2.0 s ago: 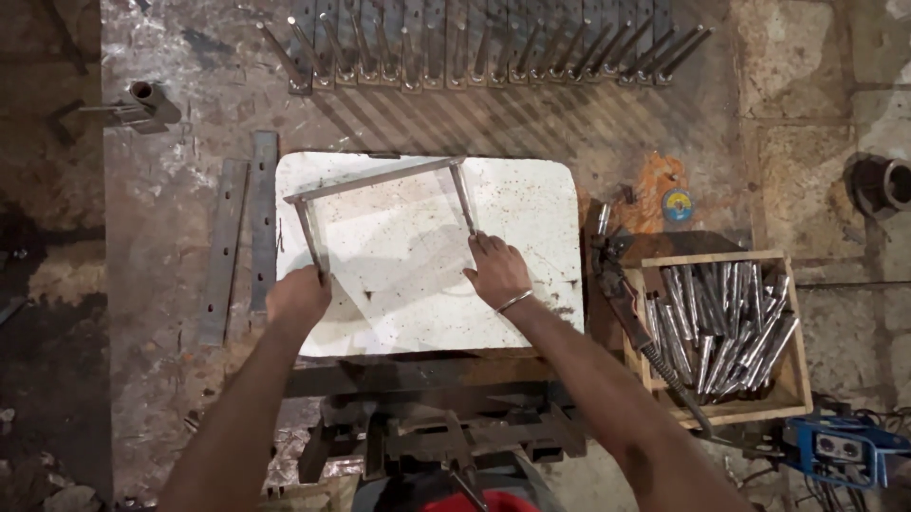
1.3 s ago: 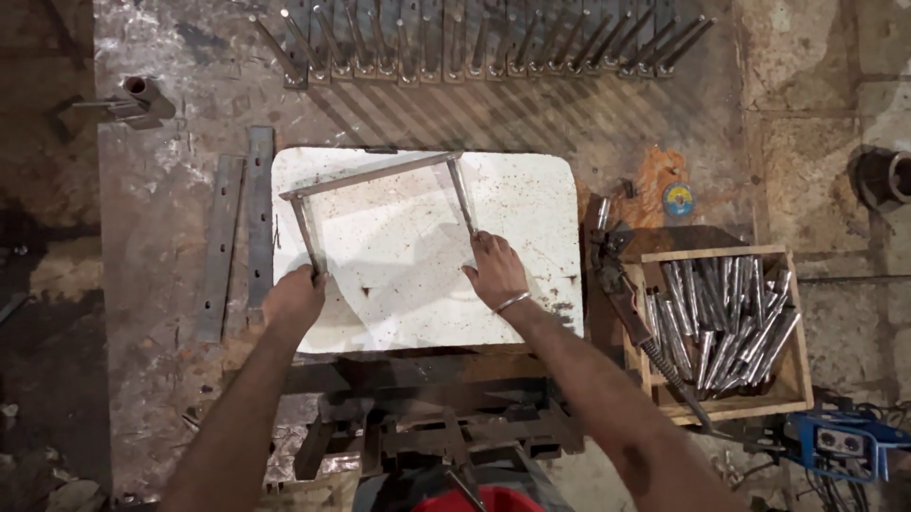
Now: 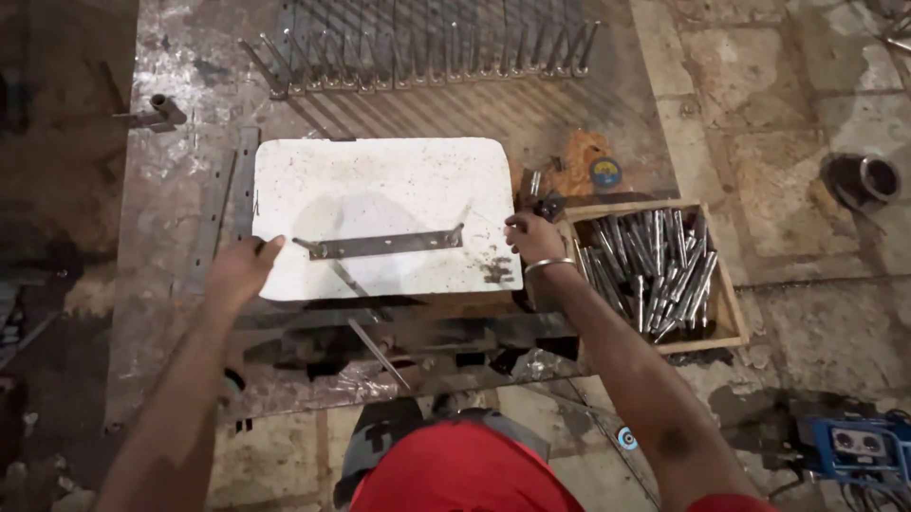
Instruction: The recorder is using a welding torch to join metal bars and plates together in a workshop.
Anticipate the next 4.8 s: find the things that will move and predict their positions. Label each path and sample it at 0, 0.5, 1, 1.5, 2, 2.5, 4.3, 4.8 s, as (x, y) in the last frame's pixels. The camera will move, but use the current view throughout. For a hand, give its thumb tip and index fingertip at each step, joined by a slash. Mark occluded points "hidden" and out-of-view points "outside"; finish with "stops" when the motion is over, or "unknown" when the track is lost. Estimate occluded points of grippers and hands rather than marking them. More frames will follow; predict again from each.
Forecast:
steel bracket with two welded rods: (386, 245) (386, 245) (390, 249) (393, 249) (392, 248) (391, 246) (600, 14) (594, 19)
left hand: (283, 241)/(266, 257) (232, 338)/(225, 331) (284, 353)/(266, 344) (288, 317)/(274, 312) (286, 306)/(277, 308) (294, 300)/(278, 314) unknown
right hand: (504, 230)/(506, 223) (485, 245)/(492, 228) (464, 236)/(460, 228) (465, 246)/(463, 234) (463, 246)/(463, 236) (459, 246)/(461, 237) (622, 22)/(627, 24) (615, 53)/(627, 54)

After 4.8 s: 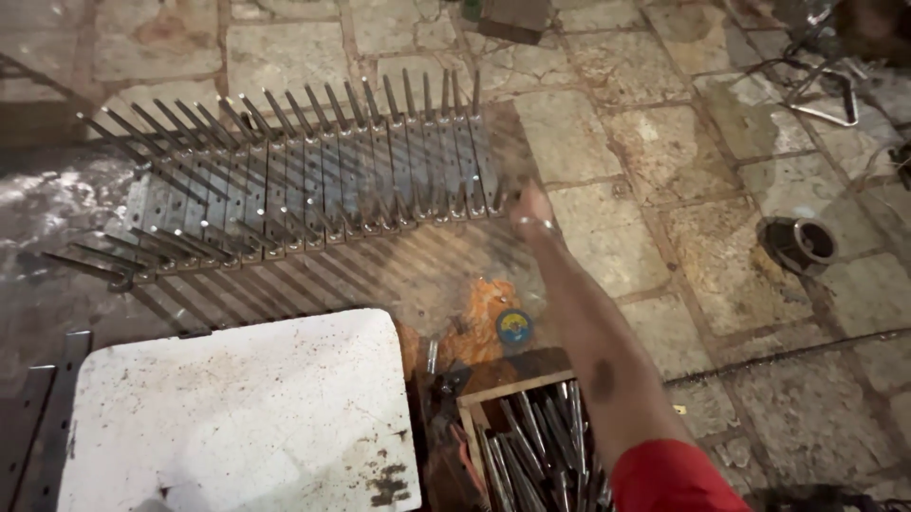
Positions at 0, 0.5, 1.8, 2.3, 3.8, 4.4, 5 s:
flat steel plate with holes: (28, 424) (28, 424) (28, 424) (58, 434) (63, 463) outside outside
right hand: (507, 195)/(522, 193) (450, 497)/(445, 473) outside outside outside outside outside

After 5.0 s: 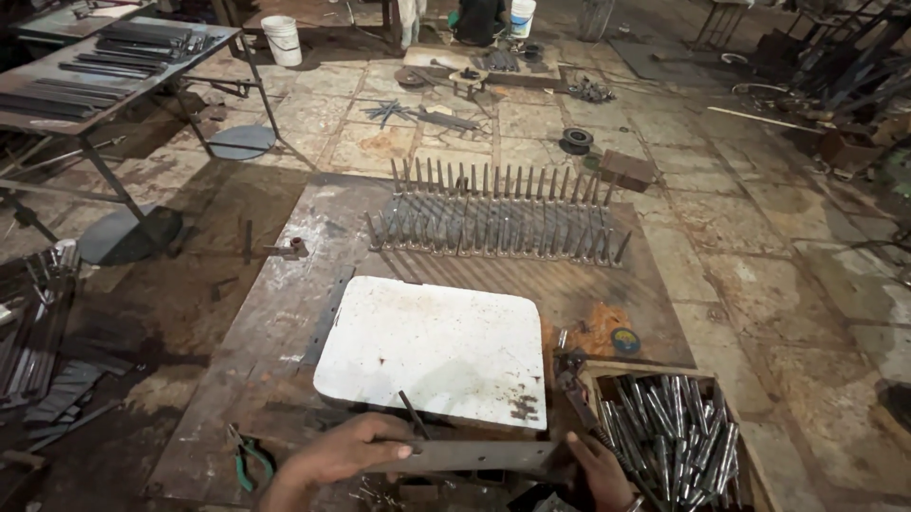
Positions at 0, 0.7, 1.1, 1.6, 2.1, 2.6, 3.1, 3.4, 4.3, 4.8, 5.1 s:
flat steel plate with holes: (473, 455) (480, 405) (468, 403) (466, 381) (428, 360) (408, 398) (425, 421) (421, 424) (410, 422) (401, 426) (402, 419)
left hand: (410, 452)/(410, 460) (392, 430)/(401, 396) (379, 405)/(381, 388) (358, 358)/(363, 349) (333, 342)/(333, 342) (348, 389)/(342, 391) (367, 416)/(366, 414) (361, 429)/(359, 426) (353, 423)/(353, 419) (342, 430)/(335, 431) (343, 429)/(343, 426)
right hand: (575, 436)/(564, 434) (596, 393)/(599, 377) (584, 398)/(587, 362) (600, 392)/(594, 382) (541, 366)/(533, 356) (493, 412)/(493, 407) (509, 442)/(514, 444) (502, 433)/(501, 435) (478, 450)/(493, 436) (488, 452)/(488, 438) (486, 446)/(486, 427)

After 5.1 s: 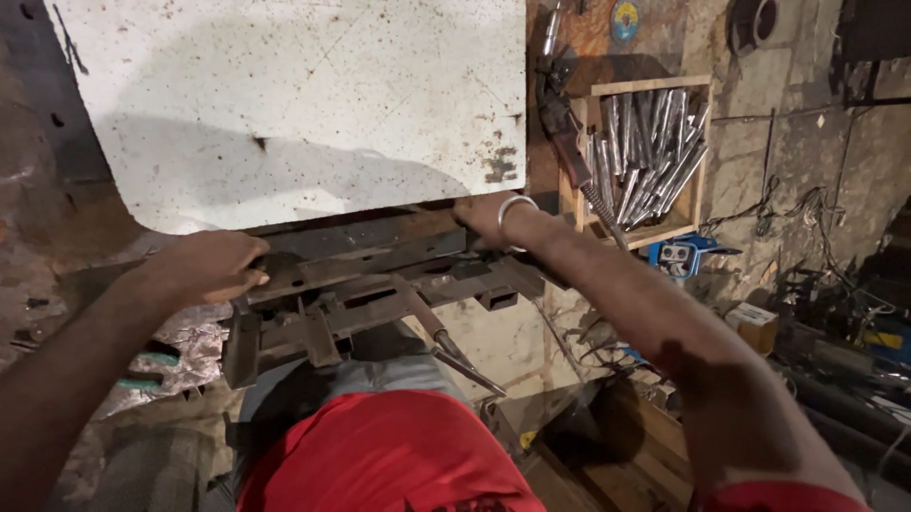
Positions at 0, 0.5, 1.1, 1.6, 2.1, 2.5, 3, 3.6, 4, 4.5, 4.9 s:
flat steel plate with holes: (367, 259) (366, 260) (380, 257) (387, 256) (392, 261) (388, 265) (384, 264) (410, 265) (401, 257) (414, 251) (405, 241)
clamp lever with rod handle: (467, 370) (467, 370) (467, 370) (467, 370) (467, 370) (467, 370) (467, 370) (467, 370) (467, 370) (447, 318) (461, 298)
left hand: (267, 281)/(255, 262) (267, 281)/(256, 266) (291, 275)/(280, 261) (304, 274)/(307, 261) (306, 274)/(307, 265) (305, 276)/(299, 270) (313, 281)/(290, 273) (344, 280)/(346, 275) (344, 270)/(343, 268) (364, 258)/(353, 257) (389, 261)/(384, 251)
right hand: (478, 250)/(466, 215) (468, 257)/(457, 221) (483, 230)/(482, 223) (492, 219)/(494, 216) (499, 238)/(493, 229) (480, 249)/(484, 245) (483, 254)/(483, 246) (547, 337)/(545, 316) (449, 370)/(457, 342) (373, 332)/(431, 297) (382, 300)/(432, 279)

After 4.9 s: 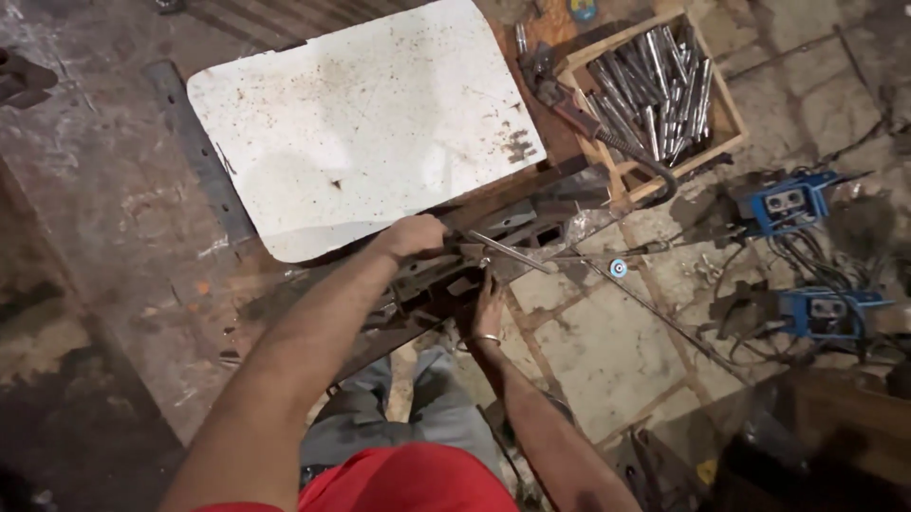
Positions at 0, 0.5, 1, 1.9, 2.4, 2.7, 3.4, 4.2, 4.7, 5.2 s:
flat steel plate with holes: (455, 233) (467, 244) (465, 239) (456, 240) (456, 231) (449, 227) hidden hidden hidden (422, 245)
clamp lever with rod handle: (508, 252) (522, 259) (523, 258) (503, 269) (496, 264) (503, 245) (498, 284) (495, 270) (497, 235) (504, 216)
left hand: (448, 251)/(443, 248) (444, 261)/(443, 255) (442, 253)/(445, 252) (438, 260)/(443, 255) (445, 258)/(447, 253) (449, 256)/(448, 253) (437, 244)/(440, 246) (423, 284)/(412, 266) (430, 295)/(417, 287) (440, 298)/(415, 287)
right hand: (457, 294)/(491, 263) (447, 275)/(480, 254) (437, 267)/(471, 246) (458, 353)/(489, 280) (491, 281)/(517, 236) (495, 246)/(527, 218) (485, 300)/(511, 283) (488, 279)/(474, 272) (479, 239)/(475, 225) (483, 210)/(480, 193)

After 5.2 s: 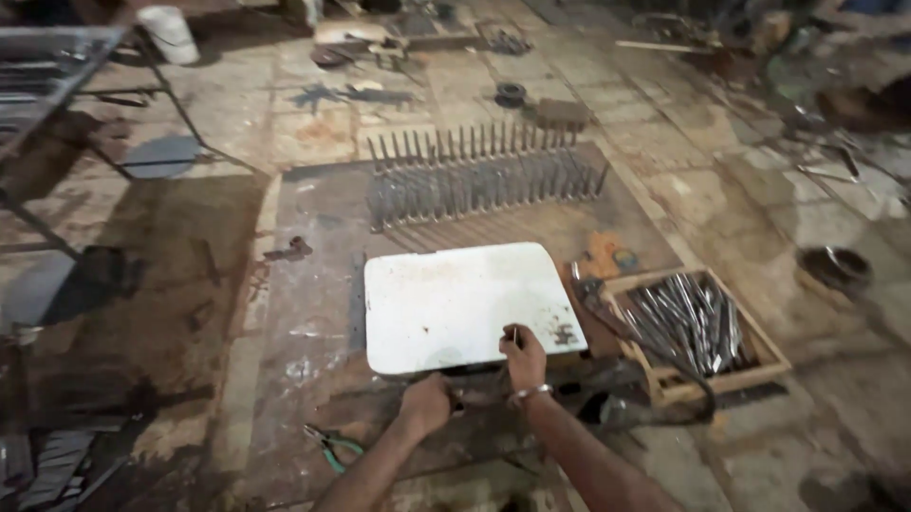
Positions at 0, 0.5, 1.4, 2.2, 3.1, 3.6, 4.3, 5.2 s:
flat steel plate with holes: (467, 384) (475, 381) (499, 385) stops
clamp lever with rod handle: (514, 341) (510, 361) stops
short shiny steel rod: hidden hidden hidden (711, 315) (672, 327) (585, 384) (572, 381) (572, 379)
left hand: (462, 404)/(447, 393) (453, 410)/(451, 381) (449, 392)/(439, 362) (516, 357)/(496, 340) (538, 338)/(518, 327) (587, 393)/(572, 369) (595, 382)/(565, 377) (589, 386)/(564, 373)
right hand: (504, 342)/(505, 332) (513, 339)/(522, 326) (620, 400)/(609, 404) (698, 323)/(709, 327) (683, 326)/(682, 318) (594, 379)/(591, 369) (632, 428)/(627, 413) (628, 448)/(627, 431)

